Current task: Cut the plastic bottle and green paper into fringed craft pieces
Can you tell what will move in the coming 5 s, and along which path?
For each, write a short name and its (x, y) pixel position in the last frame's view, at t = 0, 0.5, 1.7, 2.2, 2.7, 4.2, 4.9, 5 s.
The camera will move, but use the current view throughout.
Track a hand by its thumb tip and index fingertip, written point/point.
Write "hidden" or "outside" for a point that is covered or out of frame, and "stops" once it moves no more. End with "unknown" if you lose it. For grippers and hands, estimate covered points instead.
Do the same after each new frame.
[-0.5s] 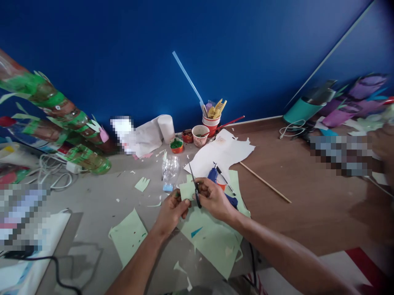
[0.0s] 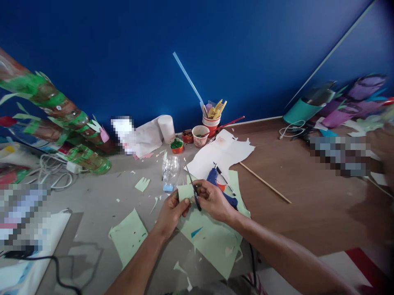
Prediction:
black-handled scissors: (195, 191) (192, 197) (190, 200) (188, 205) (187, 204) (187, 205) (188, 202) (188, 201)
small light green paper piece: (186, 193) (175, 187) stops
left hand: (190, 198)/(188, 199) (180, 191)/(177, 194) (178, 191)/(180, 191) (178, 191)/(177, 196) stops
right hand: (192, 199)/(190, 186) (191, 209)/(186, 196) (196, 207)/(187, 194) (192, 213)/(185, 198) stops

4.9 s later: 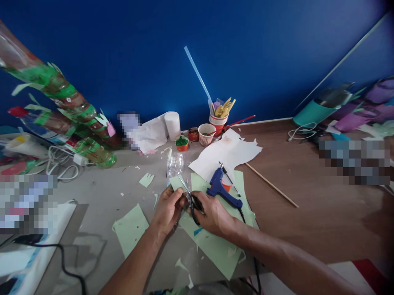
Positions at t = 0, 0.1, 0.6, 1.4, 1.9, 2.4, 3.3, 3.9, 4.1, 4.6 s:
left hand: (183, 188)/(182, 194) (183, 188)/(182, 194) (183, 188)/(182, 193) (180, 185)/(179, 190) (181, 186)/(177, 191) (187, 190)/(183, 191) (179, 186)/(175, 188) (172, 183)/(168, 184) (168, 182)/(166, 182) (166, 181)/(166, 181)
right hand: (195, 209)/(191, 197) (195, 208)/(190, 197) (195, 207)/(191, 197) (194, 207)/(190, 198) (192, 212)/(191, 200) (195, 207)/(193, 199) (193, 207)/(192, 198) (191, 211)/(189, 201) (190, 214)/(188, 203) (189, 217)/(187, 208)

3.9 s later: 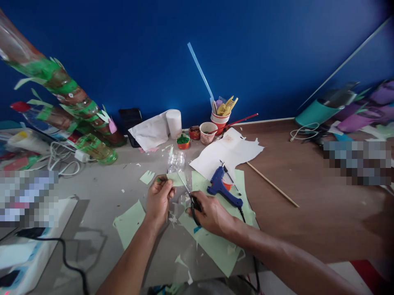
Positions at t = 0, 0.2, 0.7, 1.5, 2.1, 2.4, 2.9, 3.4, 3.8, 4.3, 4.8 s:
left hand: (173, 180)/(169, 182) (169, 179)/(167, 179) (167, 178)/(167, 178) (167, 178)/(168, 178) (167, 178)/(167, 176) (172, 179)/(171, 178) (177, 182)/(173, 173) (181, 184)/(178, 182) (174, 181)/(173, 177) (171, 179)/(170, 176) (176, 182)/(174, 176)
right hand: (191, 209)/(190, 198) (190, 211)/(188, 201) (189, 215)/(187, 205) (189, 215)/(186, 207) (189, 214)/(187, 204) (189, 212)/(187, 202) (191, 208)/(190, 200) (191, 208)/(189, 202) (190, 212)/(189, 204) (189, 214)/(187, 205) (189, 211)/(189, 202)

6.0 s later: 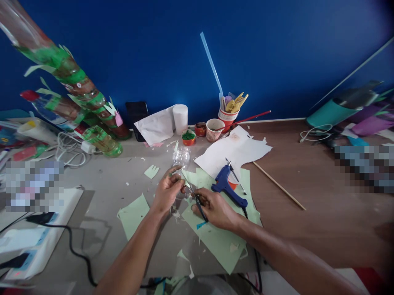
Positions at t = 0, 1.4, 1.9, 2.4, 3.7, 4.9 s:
black-handled scissors: (195, 196) (196, 194) (196, 194) (197, 195) (197, 195) (208, 181)
small light green paper piece: (188, 178) (186, 177) (185, 177) (185, 178) (186, 178) (193, 184)
left hand: (185, 180)/(181, 168) (187, 179)/(186, 192) (188, 182)/(187, 193) (189, 182)/(187, 192) (191, 183)/(188, 193) (194, 187)/(190, 189)
right hand: (194, 206)/(192, 199) (195, 205)/(192, 197) (193, 207)/(192, 199) (194, 205)/(191, 199) (195, 204)/(192, 196) (199, 189)/(203, 180)

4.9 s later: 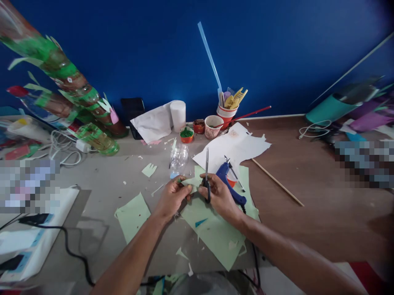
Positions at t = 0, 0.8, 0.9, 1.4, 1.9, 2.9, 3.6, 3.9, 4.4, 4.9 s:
black-handled scissors: (207, 179) (199, 188) (198, 190) (196, 193) (196, 193) (191, 195) (190, 199) (189, 199) (191, 197) (193, 196)
small light green paper piece: (191, 183) (180, 175) (179, 175) (181, 176) stops
left hand: (192, 185)/(189, 187) (182, 177)/(179, 181) (181, 176)/(178, 182) (183, 177)/(180, 183) (184, 178)/(181, 184) (176, 173)/(174, 178) (172, 171)/(170, 168) (173, 171)/(171, 168) (175, 172)/(175, 170) (176, 173)/(175, 171)
right hand: (197, 187)/(201, 178) (195, 201)/(194, 190) (195, 205)/(193, 191) (196, 206)/(193, 191) (199, 204)/(194, 192) (193, 207)/(190, 197) (190, 210)/(187, 202) (190, 210)/(187, 201) (191, 208)/(189, 198) (192, 207)/(189, 199)

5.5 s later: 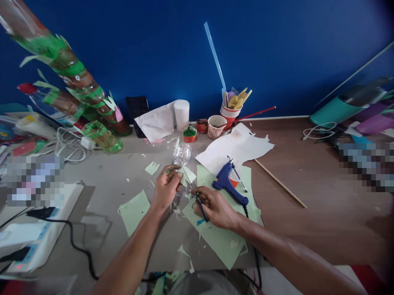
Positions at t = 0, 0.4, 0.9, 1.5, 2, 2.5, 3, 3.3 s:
left hand: (181, 172)/(180, 169) (180, 172)/(179, 169) (180, 172)/(179, 170) (180, 172)/(179, 169) (181, 173)/(180, 169) (184, 175)/(181, 178) (189, 179)/(186, 180) (190, 178)/(189, 183)

